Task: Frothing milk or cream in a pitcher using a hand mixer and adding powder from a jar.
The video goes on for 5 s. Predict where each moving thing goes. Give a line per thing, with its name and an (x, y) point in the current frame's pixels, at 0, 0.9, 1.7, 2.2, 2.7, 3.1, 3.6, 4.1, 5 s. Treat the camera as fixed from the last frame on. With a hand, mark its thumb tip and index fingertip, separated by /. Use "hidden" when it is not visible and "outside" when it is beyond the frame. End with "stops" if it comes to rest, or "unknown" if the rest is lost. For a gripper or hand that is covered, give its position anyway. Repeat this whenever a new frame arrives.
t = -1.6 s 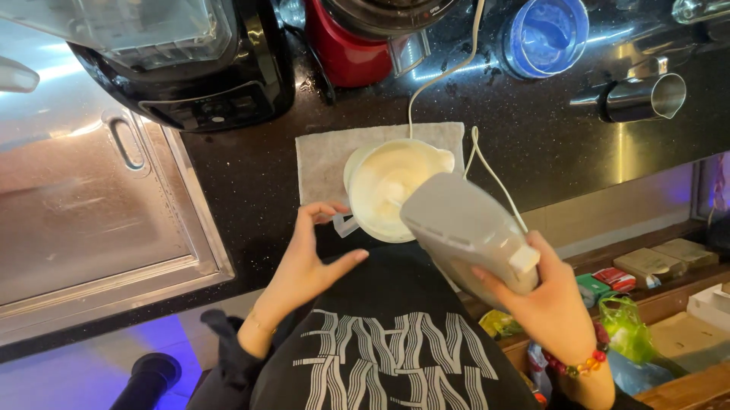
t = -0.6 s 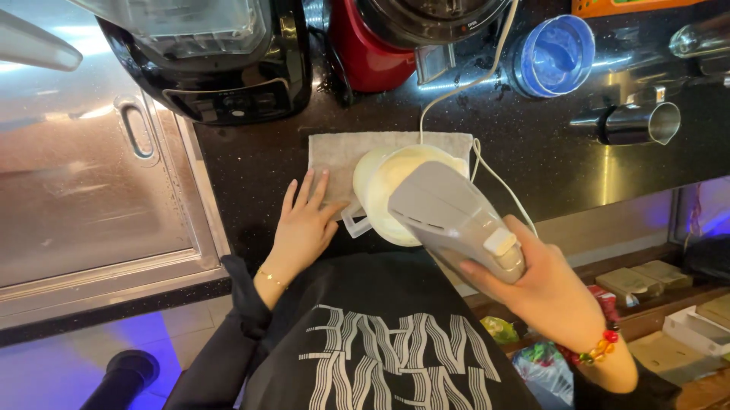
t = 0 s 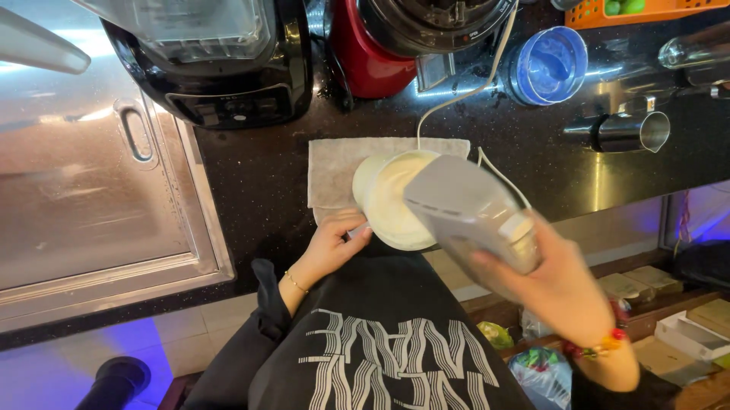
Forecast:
grey electric hand mixer: (468, 214) (467, 229) (482, 207) (451, 214) (480, 254) (494, 236) (449, 214) (479, 229) (477, 238)
left hand: (370, 231)/(369, 231) (370, 225)/(369, 235) (379, 235)/(377, 218) stops
right hand: (481, 262)/(496, 225) (475, 270)/(483, 226) (480, 238)/(495, 202) (467, 261)/(473, 227) (487, 303)/(491, 273) (502, 276)/(511, 264) (472, 260)/(475, 218) (491, 275)/(500, 236) (520, 271)/(497, 252)

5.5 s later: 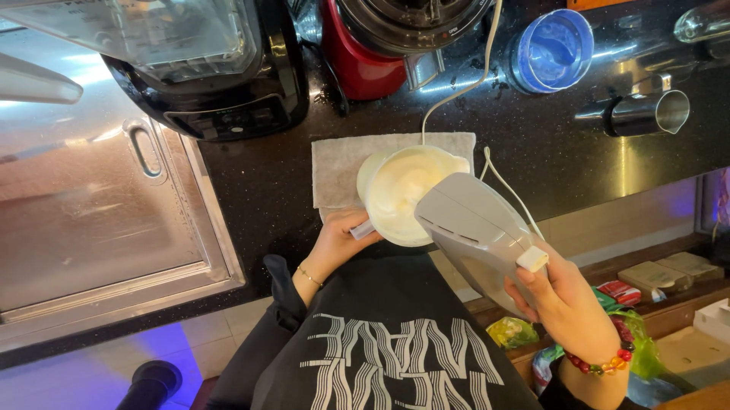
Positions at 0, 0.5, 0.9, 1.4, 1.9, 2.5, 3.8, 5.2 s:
grey electric hand mixer: (477, 235) (482, 232) (485, 232) (485, 232) (447, 205) (373, 167) (365, 174) (376, 149)
white plastic pitcher: (407, 194) (408, 196) (408, 196) (408, 196) (392, 188) (367, 137) (314, 137) (356, 176)
left hand: (382, 235)/(381, 218) (381, 236)/(381, 220) (381, 235)/(381, 219) (382, 234)/(383, 218) (388, 233)/(384, 221) (369, 201)/(364, 199) (350, 207)/(343, 198) (359, 212)/(317, 157)
right hand: (522, 262)/(501, 253) (528, 260)/(510, 263) (531, 258)/(509, 252) (530, 257)/(509, 252) (455, 256)/(469, 211) (418, 184)/(384, 154) (380, 145)/(365, 129) (431, 155)/(437, 115)

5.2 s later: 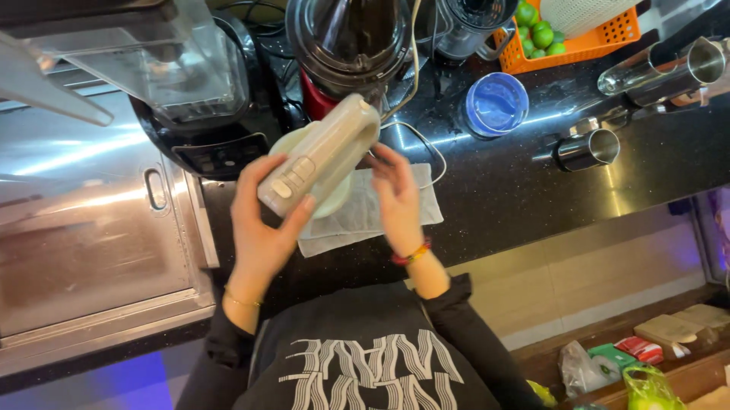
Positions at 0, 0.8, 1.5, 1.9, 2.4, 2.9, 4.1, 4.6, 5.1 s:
grey electric hand mixer: (321, 156) (324, 160) (308, 168) (308, 164) (305, 162) (298, 161) (307, 156) (313, 159) (313, 156)
white plastic pitcher: (313, 178) (313, 178) (313, 178) (313, 178) (318, 193) (314, 194) (333, 189) (337, 191) (340, 189)
left hand: (309, 206)/(275, 161) (326, 211)/(307, 148) (311, 213)/(265, 169) (313, 200)/(271, 180) (308, 196)/(266, 175) (301, 192)/(259, 172) (315, 192)/(270, 177) (322, 197)/(251, 175) (319, 205)/(252, 176)
right hand: (381, 178)/(382, 146) (370, 210)/(373, 171) (394, 262)/(397, 239) (362, 259)/(378, 215) (298, 222)/(317, 150) (296, 242)/(329, 200) (336, 224)/(328, 231) (336, 234)/(332, 222) (337, 239)/(343, 216)

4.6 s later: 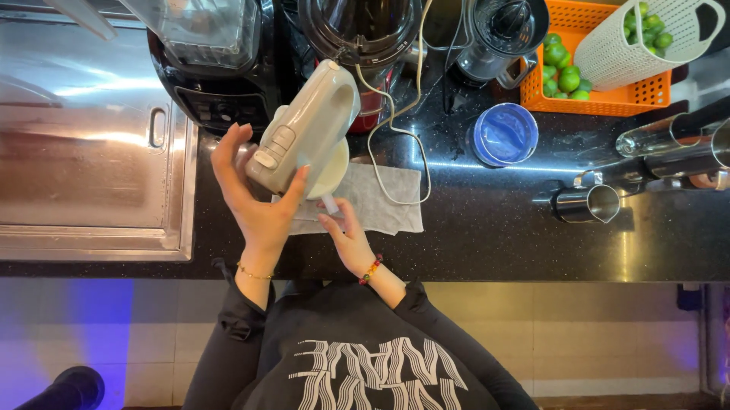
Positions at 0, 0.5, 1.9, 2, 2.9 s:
left hand: (306, 169)/(237, 127) (303, 177)/(239, 130) (312, 165)/(256, 146) (314, 165)/(257, 143) (306, 198)/(249, 137)

